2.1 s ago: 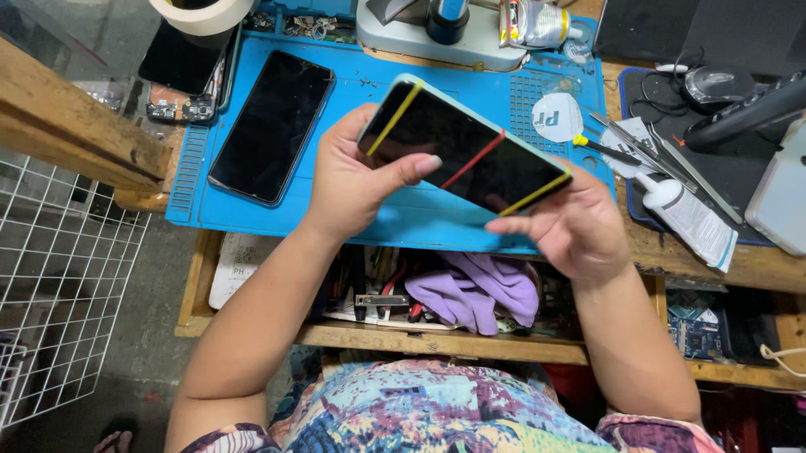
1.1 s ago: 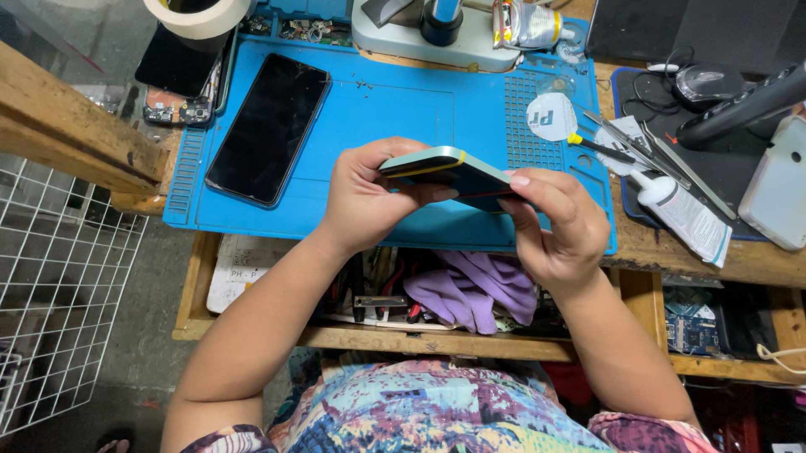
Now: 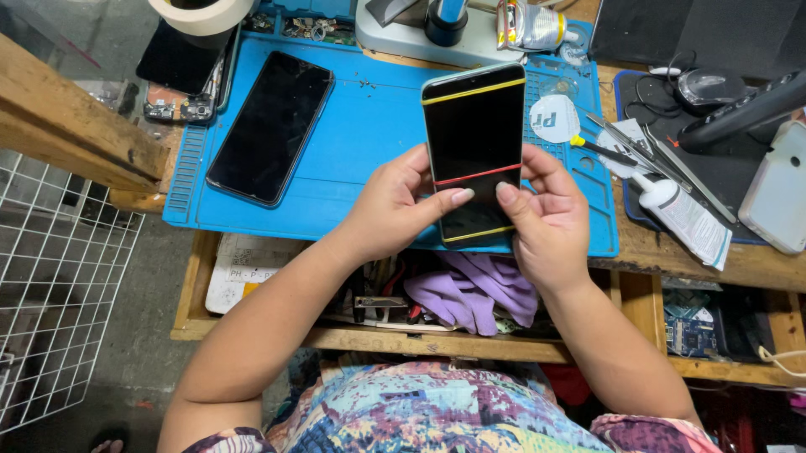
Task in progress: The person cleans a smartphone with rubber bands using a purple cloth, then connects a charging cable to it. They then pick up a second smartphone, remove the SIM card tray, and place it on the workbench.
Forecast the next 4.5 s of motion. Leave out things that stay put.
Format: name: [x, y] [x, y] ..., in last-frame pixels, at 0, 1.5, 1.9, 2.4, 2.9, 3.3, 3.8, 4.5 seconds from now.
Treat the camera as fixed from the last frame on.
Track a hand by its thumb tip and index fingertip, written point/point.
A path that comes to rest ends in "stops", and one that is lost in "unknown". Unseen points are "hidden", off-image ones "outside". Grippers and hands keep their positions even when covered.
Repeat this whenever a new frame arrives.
smartphone with rubber bands: [476, 156] [457, 186] [458, 186] stops
left hand: [463, 198]/[471, 153] [457, 217]/[439, 90] [463, 221]/[443, 90] stops
right hand: [504, 191]/[517, 147] [512, 205]/[504, 200] stops

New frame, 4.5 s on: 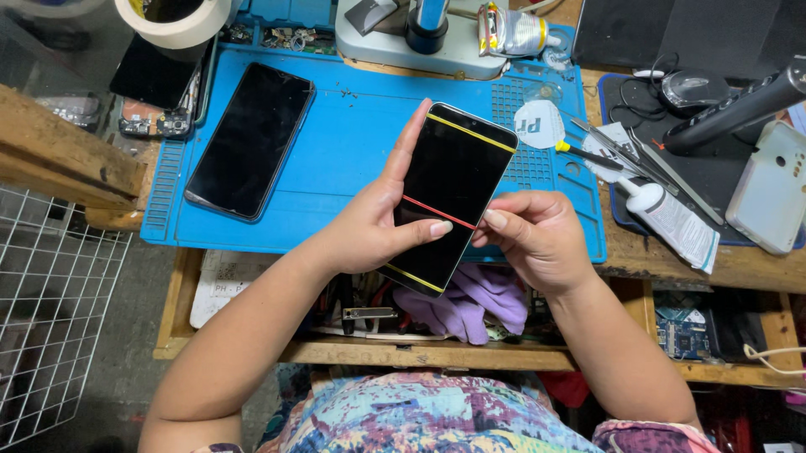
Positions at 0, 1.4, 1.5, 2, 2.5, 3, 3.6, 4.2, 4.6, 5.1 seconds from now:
smartphone with rubber bands: [446, 199] [444, 196] [446, 192] [450, 184] [456, 184] [464, 198] [461, 198] [460, 198] [470, 205] [449, 176]
left hand: [448, 235]/[422, 105] [448, 233]/[418, 104] [450, 227]/[415, 99] [458, 226]/[400, 106] [462, 230]/[407, 112] [463, 240]/[430, 124] [462, 239]/[428, 120] [459, 241]/[425, 120] [465, 247]/[448, 131] [449, 201]/[406, 95]
right hand: [498, 217]/[491, 209] [501, 212]/[491, 205] [504, 207]/[493, 196] [469, 232]/[468, 193] [472, 231]/[474, 188] [488, 182]/[514, 167] [511, 181]/[516, 172] [504, 185]/[514, 172] [506, 178]/[499, 154] [458, 224]/[463, 166]

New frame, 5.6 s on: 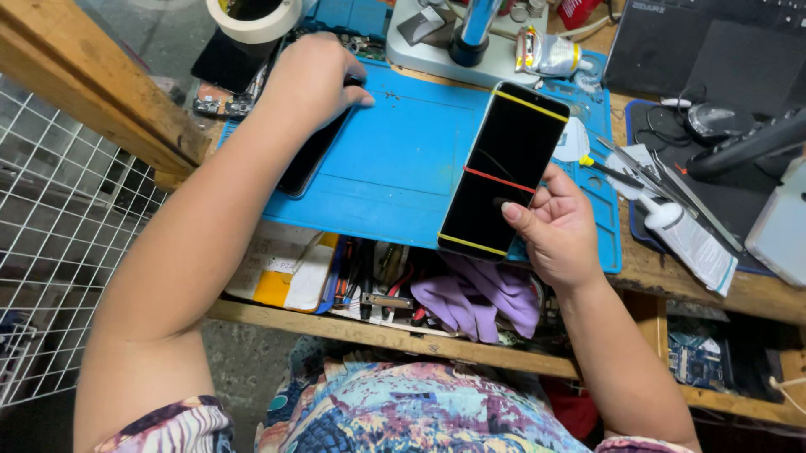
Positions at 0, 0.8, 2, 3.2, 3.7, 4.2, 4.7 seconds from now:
smartphone with rubber bands: [504, 171] [494, 174] [486, 173] [462, 155] stops
left hand: [366, 102]/[355, 75] [207, 150]/[166, 115] [471, 224]/[482, 195] [460, 201]/[465, 176] stops
right hand: [506, 210]/[516, 161] [494, 215]/[506, 165] [491, 217]/[503, 165] [695, 262]/[700, 266] [752, 306]/[742, 326] outside outside

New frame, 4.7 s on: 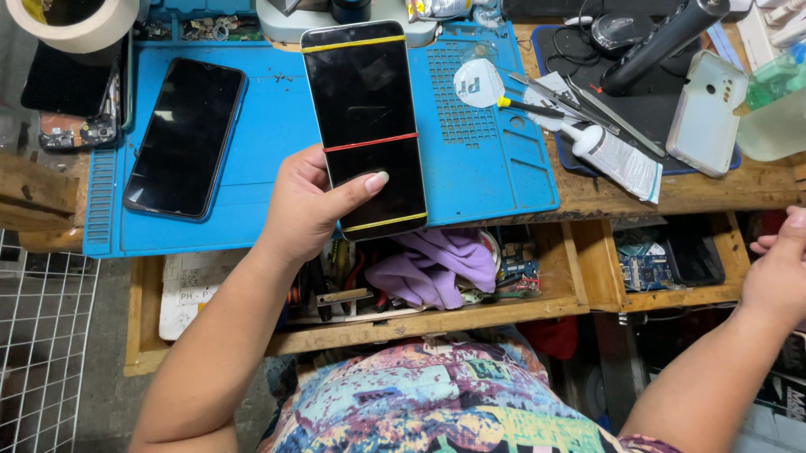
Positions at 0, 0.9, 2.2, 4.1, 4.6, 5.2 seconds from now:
purple cloth: [433, 266] [414, 272] [502, 257] [479, 267] stops
right hand: [797, 226]/[784, 216] [446, 299]/[434, 252] [523, 278]/[517, 266] unknown

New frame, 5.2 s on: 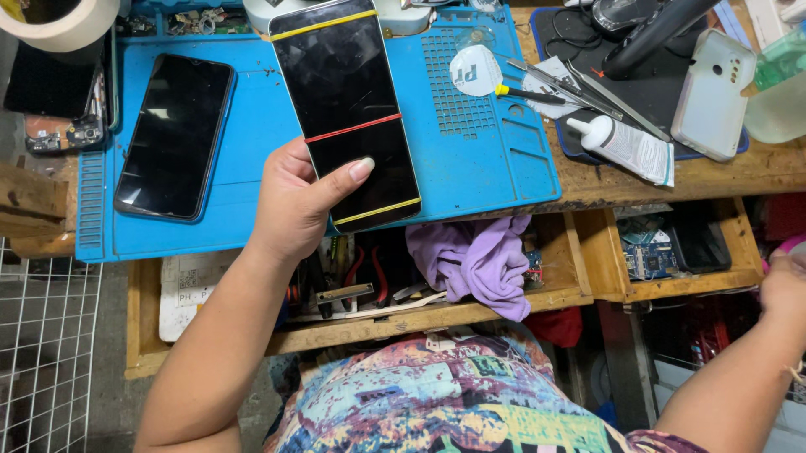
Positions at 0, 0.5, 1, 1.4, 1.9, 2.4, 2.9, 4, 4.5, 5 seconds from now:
right hand: [787, 238]/[790, 246] [777, 261]/[795, 263] [783, 244]/[754, 219] [689, 270]/[672, 246] [673, 278]/[656, 255] [745, 311]/[725, 300] [682, 314]/[705, 319] [730, 302]/[706, 288] [738, 287]/[718, 267] [730, 293]/[711, 262]

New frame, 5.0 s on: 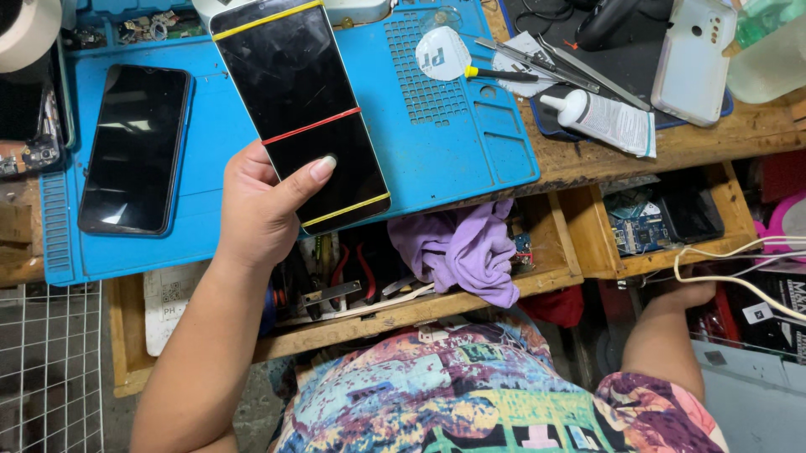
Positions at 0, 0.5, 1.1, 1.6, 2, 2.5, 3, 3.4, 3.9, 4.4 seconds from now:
smartphone with rubber bands: [304, 111] [306, 114] [316, 120] [413, 217] [407, 205] [471, 288] [489, 312] [489, 301] [480, 289] [480, 290]
dark gray charging cable: hidden hidden [578, 313] [575, 260] [560, 309] [575, 325] [583, 326] [596, 280] [575, 345] [587, 335]
small wooden drawer with circuit boards: [670, 220] [670, 220] [670, 220] [670, 220] [670, 220] [670, 220] [677, 226] [659, 185] hidden hidden
left hand: [326, 168]/[320, 137] [327, 167]/[321, 136] [336, 177]/[334, 147] [393, 266]/[416, 227] [400, 256]/[415, 221] [439, 335]/[466, 306] [449, 355]/[480, 326] [448, 344]/[477, 317] [445, 335]/[473, 306] [446, 333]/[474, 305]
right hand: [725, 258]/[704, 228] [634, 268]/[618, 260] [569, 347]/[540, 331] [529, 271]/[519, 256] [474, 298]/[477, 289] [620, 280]/[657, 275] [668, 256]/[745, 246] [647, 188]/[719, 178] [629, 250]/[708, 245] [636, 238]/[690, 237]

